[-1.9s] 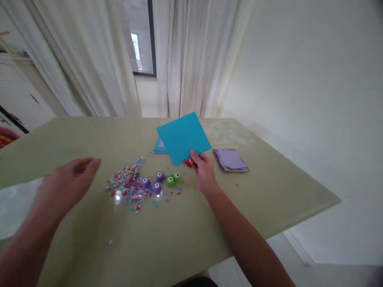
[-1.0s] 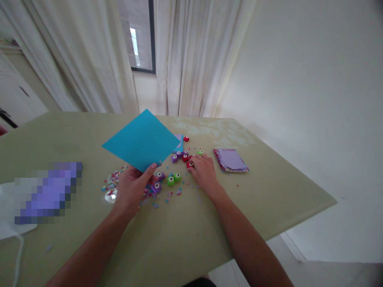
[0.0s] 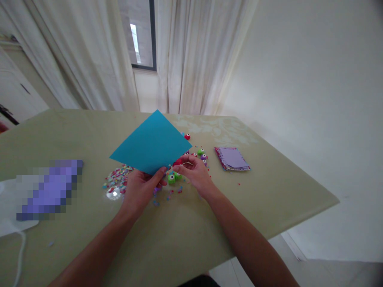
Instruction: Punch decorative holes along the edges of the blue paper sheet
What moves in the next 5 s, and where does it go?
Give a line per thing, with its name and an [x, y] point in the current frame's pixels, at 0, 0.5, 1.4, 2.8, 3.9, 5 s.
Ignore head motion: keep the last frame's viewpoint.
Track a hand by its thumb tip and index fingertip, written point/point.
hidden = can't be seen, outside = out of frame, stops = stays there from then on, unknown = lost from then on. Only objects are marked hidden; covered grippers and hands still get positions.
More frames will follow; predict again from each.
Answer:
red craft punch: [178, 163] [178, 165] [178, 168] [187, 159] [183, 171] [183, 171]
green craft punch: hidden hidden hidden hidden [196, 157] [177, 167]
left hand: [168, 168]/[164, 176] [172, 171]/[169, 173] [171, 174]/[168, 184] [161, 167]/[159, 179] [163, 166]/[159, 176] [166, 166]/[163, 171]
right hand: [171, 168]/[177, 163] [170, 170]/[177, 165] [175, 163]/[177, 170] [183, 162]/[185, 162] [193, 159]/[196, 157] [169, 174]/[176, 169]

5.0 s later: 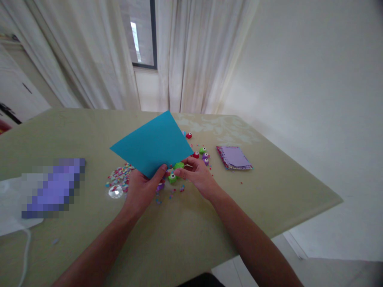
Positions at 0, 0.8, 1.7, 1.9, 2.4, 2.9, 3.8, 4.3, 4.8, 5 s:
green craft punch: [180, 166] [178, 168] [188, 157] [189, 161] [191, 167] stops
purple craft punch: [206, 162] [206, 162] [206, 162] [206, 162] [206, 162] [203, 156] [180, 167] stops
left hand: [168, 165]/[165, 170] [173, 169]/[169, 165] [170, 167]/[163, 162] [170, 167]/[165, 175] [163, 164]/[162, 174] [163, 161]/[162, 162] [169, 165]/[165, 163] [172, 170]/[168, 166] [173, 168]/[170, 168] [172, 169]/[170, 171]
right hand: [171, 173]/[178, 168] [176, 164]/[179, 171] [183, 159]/[187, 159] [189, 160]/[190, 163] [203, 157]/[203, 156] [198, 159]/[199, 152] [172, 175]/[178, 165] [176, 167]/[181, 165] [177, 164]/[181, 170] [177, 164]/[181, 169]

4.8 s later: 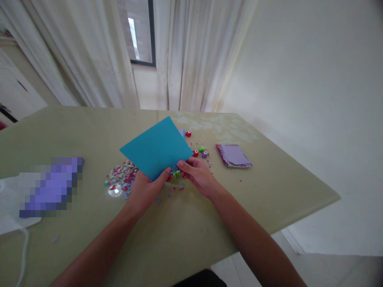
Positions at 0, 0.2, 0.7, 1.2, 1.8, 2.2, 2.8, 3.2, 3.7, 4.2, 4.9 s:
purple craft punch: [180, 165] [179, 165] [179, 165] [196, 155] [196, 161] stops
purple craft punch: [205, 154] [205, 154] [205, 154] [205, 154] [205, 154] [206, 151] [189, 163] [181, 163] stops
left hand: [172, 167]/[169, 167] [171, 168]/[169, 169] [171, 166]/[168, 163] [169, 164]/[164, 165] [165, 162]/[162, 169] [168, 163]/[163, 165] [170, 164]/[165, 165] [169, 164]/[165, 164] [172, 167]/[168, 164] [172, 167]/[169, 166] [171, 166]/[167, 163]
right hand: [177, 162]/[180, 168] [176, 163]/[181, 168] [175, 163]/[180, 168] [190, 154]/[191, 157] [204, 155]/[203, 148] [196, 153]/[199, 148] [173, 168]/[178, 160] [171, 171]/[181, 163] [179, 160]/[181, 162] [178, 161]/[181, 165] [176, 162]/[181, 165]

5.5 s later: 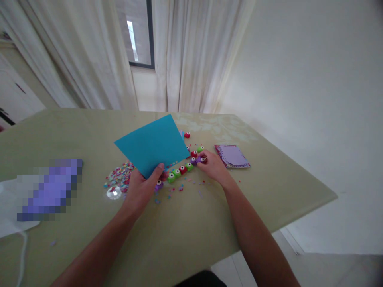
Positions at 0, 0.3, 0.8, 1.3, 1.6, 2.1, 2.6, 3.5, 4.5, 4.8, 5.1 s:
blue paper sheet: [153, 146] [155, 146] [155, 146] [146, 143] [145, 143] [146, 144] [147, 145] [154, 149] [151, 147] stops
red craft punch: [194, 154] [194, 154] [197, 155] [189, 157] [180, 162] [179, 163] [179, 162] [182, 161] [186, 160] [206, 147] [205, 155]
right hand: [198, 162]/[197, 158] [197, 163]/[196, 161] [197, 156]/[194, 156] [186, 156]/[185, 154] [178, 161]/[178, 159] [176, 163]/[176, 163] [179, 161]/[180, 158] [180, 159]/[180, 164] [182, 157]/[183, 160] [200, 148]/[201, 142] [200, 157]/[199, 157]

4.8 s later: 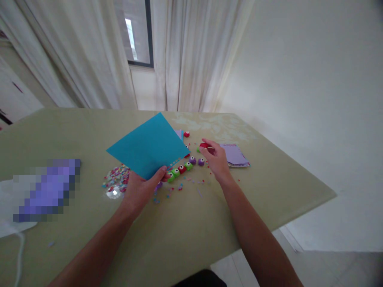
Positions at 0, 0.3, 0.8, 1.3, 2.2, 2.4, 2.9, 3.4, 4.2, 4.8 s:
red craft punch: [205, 146] [204, 154] [200, 159] stops
green craft punch: [199, 150] [199, 150] [205, 149] [196, 151] [180, 161] [179, 161] [179, 161] [180, 160] [180, 160] [197, 148]
left hand: [168, 166]/[163, 168] [163, 163]/[158, 173] [158, 160]/[157, 165] [152, 157]/[153, 162] [160, 161]/[158, 163] [159, 161]/[157, 163] [160, 161]/[158, 163] [163, 163]/[161, 167] [168, 165]/[164, 165] [163, 162]/[160, 164]
right hand: [199, 147]/[200, 141] [200, 156]/[198, 156] [202, 154]/[200, 150] [192, 149]/[193, 149] [176, 163]/[177, 161] [175, 164]/[175, 159] [174, 164]/[175, 160] [177, 159]/[178, 158] [178, 156]/[179, 161] [196, 144]/[194, 146]

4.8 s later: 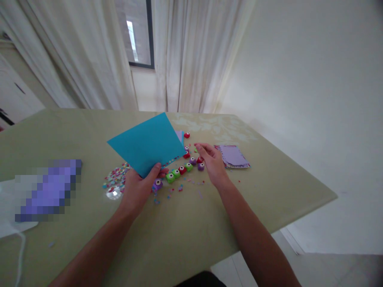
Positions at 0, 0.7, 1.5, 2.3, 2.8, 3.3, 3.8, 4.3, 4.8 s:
blue paper sheet: [148, 144] [129, 138] [134, 140] [141, 143] [145, 145] [150, 147] [151, 148] [151, 148] [144, 145]
purple craft punch: hidden [175, 155] [182, 155] [182, 161] [183, 159] [183, 160] [183, 160] [183, 160] [187, 169]
left hand: [163, 163]/[160, 165] [149, 156]/[147, 156] [151, 157]/[150, 159] [158, 162]/[154, 164] [162, 164]/[157, 165] [163, 166]/[158, 171] [164, 166]/[160, 168] [164, 166]/[160, 167] [160, 163]/[156, 165]
right hand: [197, 145]/[194, 147] [187, 156]/[187, 159] [181, 159]/[178, 155] [177, 162]/[177, 161] [179, 158]/[180, 161] [183, 155]/[183, 160] [181, 157]/[182, 162] [180, 156]/[182, 162] [183, 172]/[181, 168]

